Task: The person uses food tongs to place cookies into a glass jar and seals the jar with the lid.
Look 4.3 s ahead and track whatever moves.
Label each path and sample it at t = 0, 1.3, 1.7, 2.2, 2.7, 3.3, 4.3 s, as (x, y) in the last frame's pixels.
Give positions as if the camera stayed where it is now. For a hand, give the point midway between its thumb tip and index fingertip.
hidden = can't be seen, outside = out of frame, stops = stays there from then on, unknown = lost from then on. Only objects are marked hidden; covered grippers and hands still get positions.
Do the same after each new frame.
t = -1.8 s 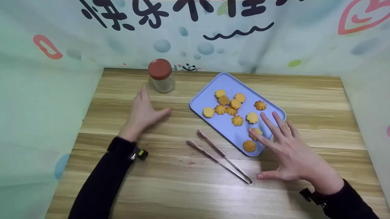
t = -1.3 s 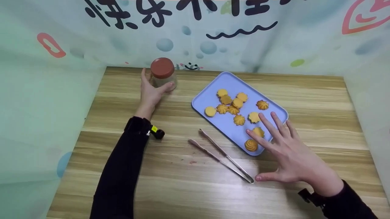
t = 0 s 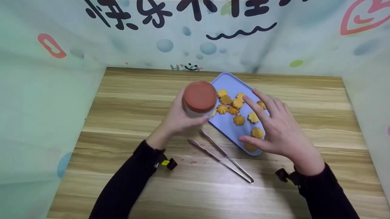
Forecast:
clear glass jar: (199, 112) (217, 125) (215, 126) (215, 125) (219, 132) (214, 122) (217, 128)
red-brown jar lid: (200, 97) (231, 120) (230, 120) (229, 121) (235, 130) (229, 119) (232, 126)
left hand: (203, 96) (226, 118) (224, 117) (224, 115) (229, 124) (222, 115) (225, 121)
right hand: (243, 117) (227, 115) (223, 115) (222, 115) (226, 127) (226, 111) (228, 125)

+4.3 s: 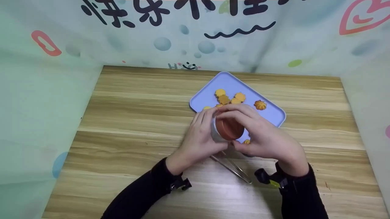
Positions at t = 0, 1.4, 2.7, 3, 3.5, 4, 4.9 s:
clear glass jar: (214, 128) (216, 126) (220, 123) (220, 124) (221, 124) (218, 121) (182, 115)
red-brown jar lid: (229, 127) (231, 124) (295, 98) stops
left hand: (222, 121) (221, 119) (221, 119) (220, 119) (221, 119) (218, 116) (187, 110)
right hand: (226, 125) (226, 121) (292, 91) (290, 93) (291, 92) (289, 84) (213, 145)

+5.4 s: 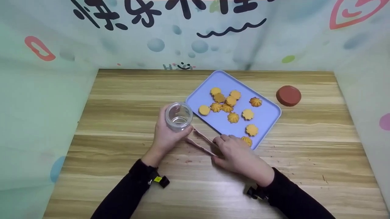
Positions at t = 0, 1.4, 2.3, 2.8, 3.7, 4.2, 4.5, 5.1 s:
clear glass jar: (179, 117) (206, 137) stops
pink-tipped metal food tongs: (213, 151) (258, 116) (263, 101) (268, 115) (272, 119) (272, 119) (270, 119) (266, 117)
left hand: (183, 112) (209, 133) stops
right hand: (214, 146) (257, 117) (262, 97) (265, 112) (272, 116) (272, 117) (269, 116) (265, 115)

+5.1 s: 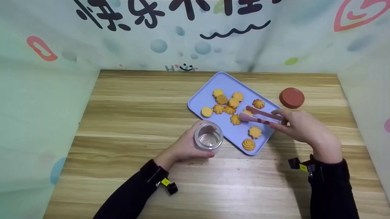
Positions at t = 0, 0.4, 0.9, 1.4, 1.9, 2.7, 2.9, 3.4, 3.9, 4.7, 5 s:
pink-tipped metal food tongs: (270, 119) (267, 114) (255, 123) (240, 135) (238, 136) (237, 136) (237, 137) (238, 136) (261, 121) (281, 134) (281, 135)
flat scalloped cookie: (247, 114) (243, 108) (224, 118) (210, 132) (209, 134) (208, 134) (209, 134) (209, 143) stops
right hand: (269, 117) (269, 114) (256, 121) (241, 132) (237, 133) (236, 134) (236, 134) (239, 133) (263, 121) (281, 133) (281, 136)

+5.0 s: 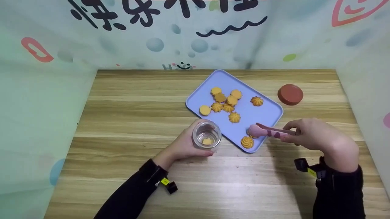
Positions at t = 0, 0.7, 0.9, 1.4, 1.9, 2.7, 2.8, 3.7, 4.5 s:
pink-tipped metal food tongs: (279, 132) (276, 120) (273, 116) (256, 118) (241, 132) (235, 133) (235, 133) (244, 121) (279, 102)
flat scalloped cookie: (252, 131) (248, 116) (245, 111) (223, 114) (207, 130) (204, 133) stops
right hand: (279, 134) (278, 121) (276, 116) (262, 118) (244, 131) (238, 132) (237, 132) (246, 119) (282, 103)

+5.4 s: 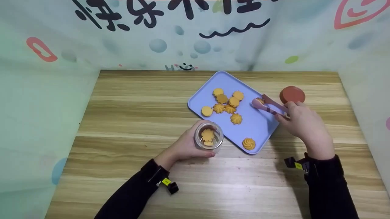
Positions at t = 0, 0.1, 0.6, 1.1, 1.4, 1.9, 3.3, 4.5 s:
pink-tipped metal food tongs: (278, 109) (278, 110) (278, 109) (276, 110) (275, 111) (266, 116) (258, 117) (241, 133)
dark golden ridged cookie: (259, 102) (259, 102) (259, 102) (257, 102) (255, 103) (241, 112) (226, 112) (208, 133)
right hand: (280, 110) (280, 110) (280, 110) (280, 112) (277, 112) (266, 115) (260, 117) (245, 131)

